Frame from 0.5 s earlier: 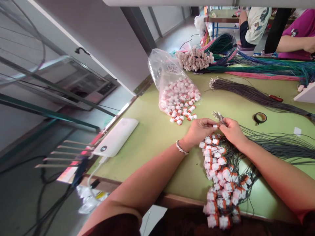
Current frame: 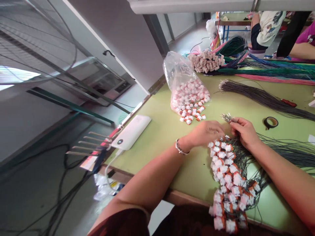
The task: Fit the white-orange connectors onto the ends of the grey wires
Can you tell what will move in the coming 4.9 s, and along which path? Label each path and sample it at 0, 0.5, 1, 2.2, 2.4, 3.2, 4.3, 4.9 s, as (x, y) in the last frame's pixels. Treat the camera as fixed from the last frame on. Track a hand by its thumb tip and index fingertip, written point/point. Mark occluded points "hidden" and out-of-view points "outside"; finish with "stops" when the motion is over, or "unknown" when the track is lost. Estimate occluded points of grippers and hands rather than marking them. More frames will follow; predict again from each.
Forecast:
white-orange connector: hidden (206, 118) (218, 124) (221, 127) (222, 127) (225, 127) hidden hidden
white-orange connector: hidden hidden hidden hidden hidden hidden (201, 119) (220, 126)
left hand: (221, 133)/(223, 136) (209, 119)/(212, 116) (220, 119)/(220, 123) (221, 127)/(220, 125) (223, 128)/(222, 126) (225, 131)/(224, 130) (204, 120)/(206, 120) (221, 126)/(221, 127)
right hand: (229, 124)/(230, 125) (227, 126)/(228, 129) (228, 127)/(229, 131) (230, 127)/(230, 129) (230, 127)/(230, 130) (229, 129)/(229, 130) (228, 128)/(230, 130) (223, 129)/(226, 134)

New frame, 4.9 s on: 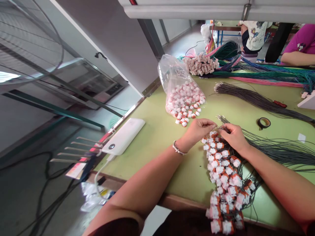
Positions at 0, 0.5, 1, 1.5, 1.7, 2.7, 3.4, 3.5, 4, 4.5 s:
white-orange connector: (216, 128) (218, 128) (216, 127) (216, 128) (217, 128) (220, 129) (221, 130) (223, 137) hidden hidden
left hand: (216, 127)/(216, 128) (216, 129)/(220, 125) (216, 125)/(218, 124) (216, 126)/(215, 126) (216, 126)/(215, 126) (220, 129)/(217, 128) (223, 132)/(220, 131) (225, 140)/(224, 139) (196, 116)/(198, 120) (210, 121)/(210, 120)
right hand: (219, 131)/(221, 135) (223, 129)/(224, 132) (223, 129)/(224, 133) (223, 132)/(223, 135) (223, 132)/(223, 134) (224, 131)/(224, 132) (223, 130)/(224, 130) (225, 125)/(226, 127) (224, 127)/(225, 129) (224, 129)/(226, 131)

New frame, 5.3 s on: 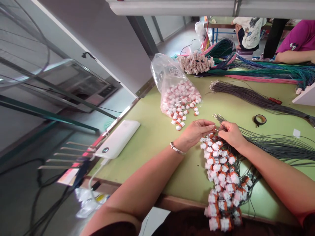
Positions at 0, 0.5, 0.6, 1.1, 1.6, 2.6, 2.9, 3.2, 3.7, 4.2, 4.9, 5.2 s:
white-orange connector: hidden hidden hidden hidden hidden (212, 124) (211, 126) (212, 127) (213, 127) (217, 129) (218, 130) hidden
left hand: (214, 127)/(213, 126) (218, 128)/(214, 128) (217, 127)/(214, 127) (219, 126)/(215, 127) (208, 122)/(211, 123) (210, 124)/(213, 121) (212, 124)/(212, 125) (213, 123)/(214, 123) (213, 126)/(213, 125) (219, 129)/(216, 128) (219, 130)/(216, 129) (202, 116)/(205, 114)
right hand: (220, 133)/(222, 134) (218, 132)/(221, 134) (219, 131)/(221, 132) (218, 129)/(219, 130) (220, 124)/(221, 123) (219, 128)/(221, 131) (219, 129)/(222, 132) (218, 130)/(220, 132) (221, 129)/(221, 131) (220, 130)/(220, 131) (220, 129)/(221, 130) (221, 122)/(221, 124)

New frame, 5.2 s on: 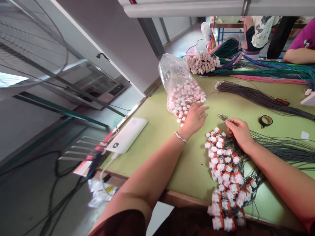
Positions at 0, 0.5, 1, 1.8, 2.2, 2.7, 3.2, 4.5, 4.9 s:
white-orange connector: hidden (204, 115) (221, 126) (218, 127) (224, 130) (223, 129) (221, 135) hidden hidden
white-orange connector: (203, 110) (203, 110) (203, 110) (203, 110) (203, 110) (203, 110) (203, 110) (218, 126) (222, 127)
left hand: (207, 115)/(210, 113) (205, 115)/(208, 111) (220, 125)/(221, 125) (219, 125)/(218, 125) (225, 130)/(224, 130) (224, 128)/(222, 129) (221, 130)/(221, 130) (219, 124)/(220, 120) (221, 128)/(221, 124)
right hand: (226, 122)/(226, 124) (226, 125)/(223, 125) (222, 128)/(223, 130) (226, 129)/(227, 133) (226, 130)/(228, 133) (225, 130)/(226, 131) (226, 125)/(227, 128) (226, 128)/(228, 130) (226, 129)/(229, 132)

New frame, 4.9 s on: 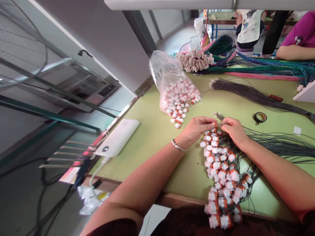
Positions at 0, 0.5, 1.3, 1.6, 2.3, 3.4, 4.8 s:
left hand: (216, 126)/(216, 122) (218, 128)/(216, 126) (218, 125)/(217, 120) (218, 125)/(216, 123) (219, 128)/(220, 128) (185, 115)/(191, 117) (214, 126)/(213, 123)

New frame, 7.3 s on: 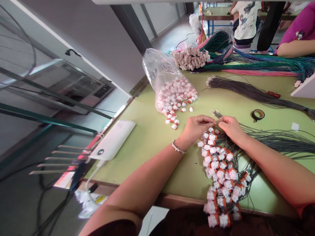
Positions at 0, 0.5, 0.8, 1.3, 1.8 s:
white-orange connector: (215, 124) (216, 126) (216, 132) (220, 144) (221, 145)
left hand: (215, 124)/(214, 123) (215, 126)/(216, 126) (213, 130)/(217, 130) (215, 141)/(223, 144) (217, 141)/(223, 145)
right hand: (218, 125)/(218, 126) (217, 127)/(216, 128) (225, 114)/(224, 115) (224, 114)/(224, 116) (213, 119)/(217, 116)

